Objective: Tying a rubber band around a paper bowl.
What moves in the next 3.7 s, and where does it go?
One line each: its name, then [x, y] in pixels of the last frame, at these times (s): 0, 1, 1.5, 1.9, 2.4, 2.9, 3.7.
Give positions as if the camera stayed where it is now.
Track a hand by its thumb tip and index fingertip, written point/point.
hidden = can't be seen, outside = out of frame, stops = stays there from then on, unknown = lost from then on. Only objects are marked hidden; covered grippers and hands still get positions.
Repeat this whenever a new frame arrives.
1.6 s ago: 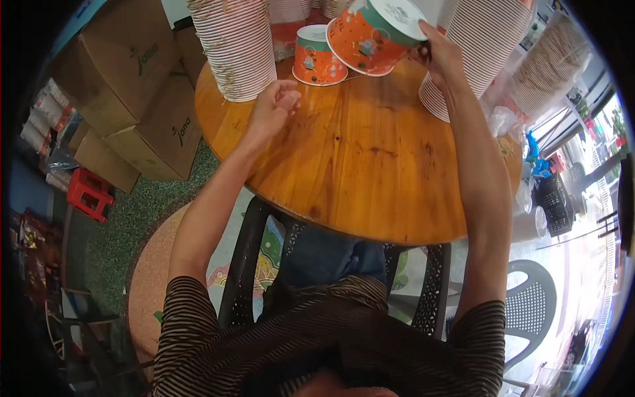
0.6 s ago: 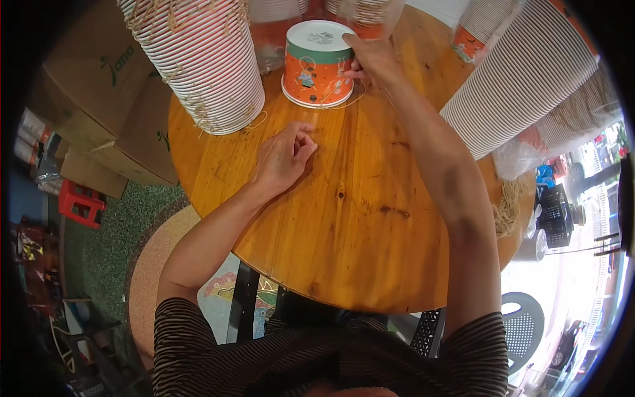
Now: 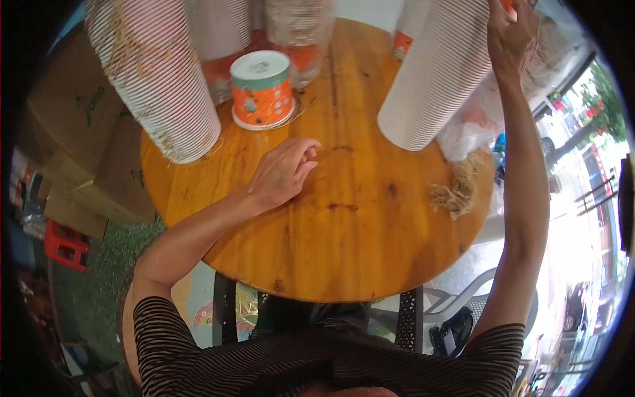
orange paper bowl: [508, 8] outside outside [526, 38] [319, 211] [318, 203] [314, 196]
left hand: [315, 160]/[316, 144] [497, 29]/[498, 18] [503, 25]/[504, 11] [531, 78]/[517, 9] [327, 254]/[319, 238] [313, 263]/[320, 257] [429, 220]/[426, 200]

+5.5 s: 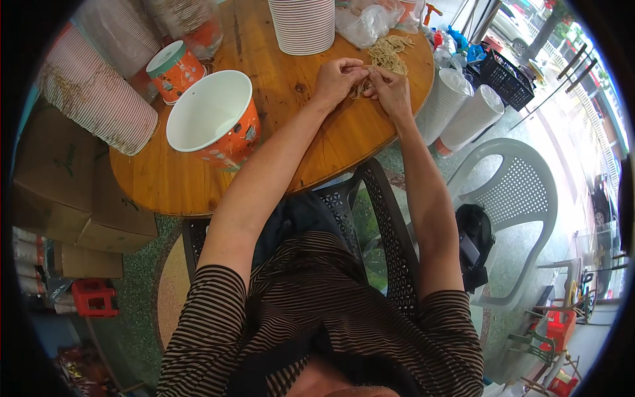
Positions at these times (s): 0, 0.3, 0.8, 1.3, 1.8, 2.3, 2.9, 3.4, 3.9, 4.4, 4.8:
orange paper bowl: [215, 119] [215, 119] [215, 119] [215, 119] [215, 119] [215, 119] [215, 119] [220, 123] [210, 150] [206, 152] [204, 153]
piece of tan string: hidden hidden [362, 83] [355, 81] [358, 100] [237, 242] [263, 245] [278, 231] [274, 231] stops
left hand: [367, 68]/[365, 64] [361, 68]/[359, 64] [366, 84]/[358, 78] [347, 81]/[346, 82] [343, 107]/[342, 109] [203, 178]/[202, 177] [239, 200]/[239, 197] [209, 152]/[194, 133] [217, 182]/[209, 164] [221, 186]/[210, 168] [227, 186]/[218, 167]
right hand: [372, 69]/[366, 69] [370, 71]/[365, 72] [372, 69]/[366, 70] [372, 71]/[365, 72] [370, 73]/[369, 71] [371, 63]/[372, 60] [252, 196]/[255, 197] [264, 175]/[266, 179] [250, 171]/[251, 172] stops

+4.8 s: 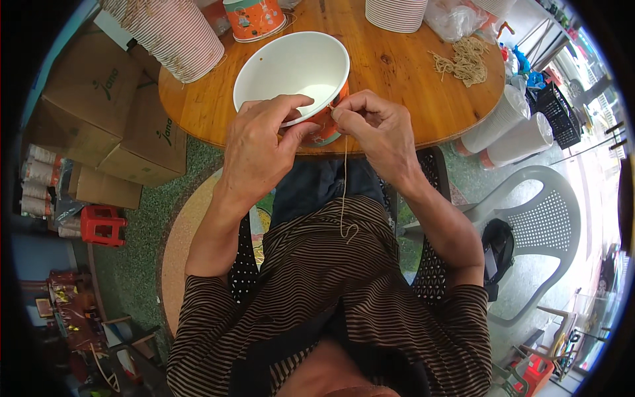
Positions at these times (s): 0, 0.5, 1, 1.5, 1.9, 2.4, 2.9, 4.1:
piece of tan string: [345, 181] [345, 180] [346, 179] [348, 176] [350, 160] [345, 156] [346, 146] [370, 124]
left hand: [312, 124]/[309, 101] [311, 104]/[321, 85] [332, 98]/[333, 97] [314, 87]/[312, 89] [310, 71]/[310, 77] [340, 85]/[338, 83] [356, 87]/[353, 88] [359, 88]/[355, 88]
right hand: [340, 114]/[337, 115] [342, 113]/[341, 113] [344, 112]/[344, 112] [347, 104]/[347, 81] [331, 104]/[333, 96] [333, 97]/[332, 107] [365, 103]/[372, 66] [363, 103]/[359, 99]

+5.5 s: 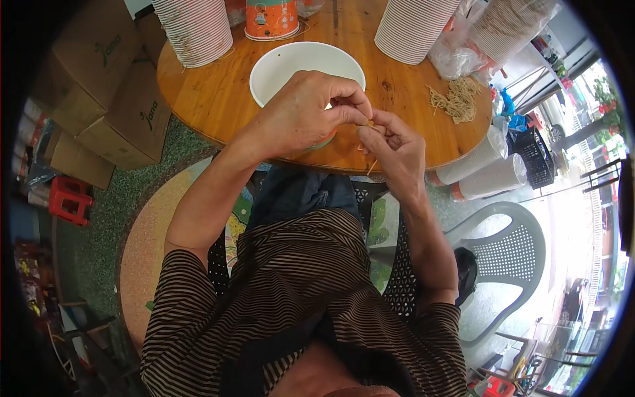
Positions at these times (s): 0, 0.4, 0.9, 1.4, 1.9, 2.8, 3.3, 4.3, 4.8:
piece of tan string: [369, 139] [365, 129] [364, 127] [357, 129] [357, 137] [357, 134] [360, 137] [355, 130] [358, 128]
left hand: [363, 117]/[363, 116] [360, 111]/[357, 100] [357, 118]/[364, 100] [357, 106]/[361, 96] [359, 117]/[360, 107] [356, 117]/[344, 116] [357, 123]/[348, 116] [348, 113]/[347, 108] [356, 112]/[362, 95]
right hand: [361, 128]/[359, 112] [366, 127]/[360, 118] [367, 118]/[363, 118] [363, 129]/[353, 126] [370, 121]/[361, 116] [364, 128]/[358, 129] [365, 126]/[360, 122] stops

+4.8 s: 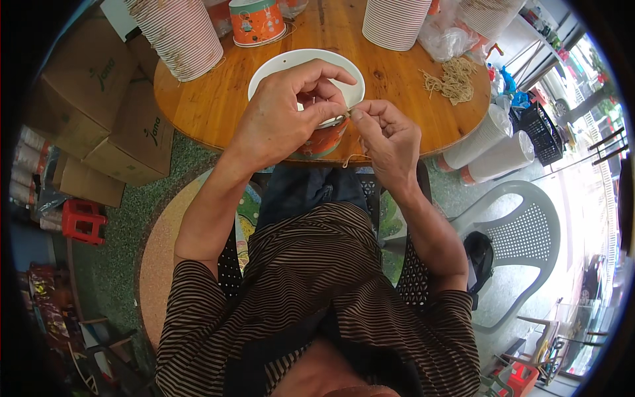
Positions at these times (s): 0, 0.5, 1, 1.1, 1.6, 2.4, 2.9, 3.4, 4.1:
piece of tan string: [348, 119] [351, 119] [344, 112] [345, 112] [345, 121] [353, 115] [360, 120] [386, 113] [378, 112]
left hand: [342, 103]/[346, 86] [346, 106]/[357, 83] [339, 98]/[345, 80] [340, 100]/[346, 81] [339, 105]/[342, 82] [328, 107]/[338, 85] [326, 116]/[347, 100] [360, 116]/[363, 106] [359, 113]/[354, 107]
right hand: [356, 114]/[352, 111] [361, 111]/[359, 106] [351, 120]/[350, 112] [351, 120]/[351, 112] [351, 116]/[347, 113] [363, 113]/[362, 113] [378, 119]/[378, 115] [406, 99]/[392, 98] [393, 109]/[391, 106]

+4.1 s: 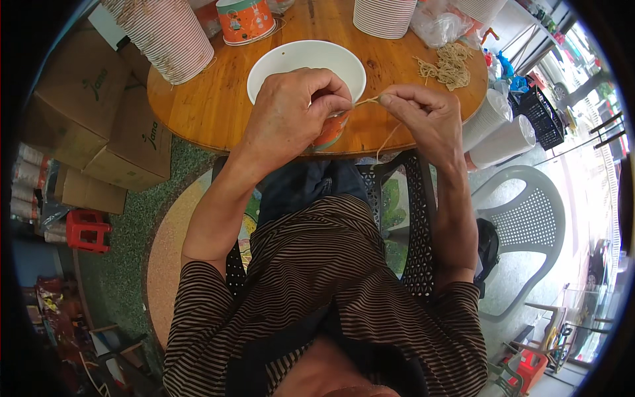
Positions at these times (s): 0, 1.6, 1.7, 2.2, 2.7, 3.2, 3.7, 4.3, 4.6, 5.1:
orange paper bowl: [309, 84] [299, 79] [299, 78] [291, 77] [293, 82] [279, 81] [319, 78] [299, 71] [302, 72] [305, 76]
piece of tan string: [371, 101] [335, 113] [333, 110] [331, 127] [367, 85] [300, 88] [338, 23] [350, 65] stops
left hand: [351, 103]/[346, 97] [319, 100]/[332, 79] [320, 100]/[333, 78] [272, 99]/[277, 91] [230, 90]/[247, 84] [363, 91]/[367, 64] [288, 105]/[317, 89] [321, 103]/[325, 79] [323, 104]/[324, 84] [321, 110]/[327, 86]
right hand: [386, 97]/[384, 94] [362, 144]/[354, 136] [346, 140]/[339, 133] [380, 148]/[371, 142] [506, 122]/[498, 94] outside outside [364, 103]/[363, 100] [354, 114]/[353, 115] [351, 115]/[350, 115]

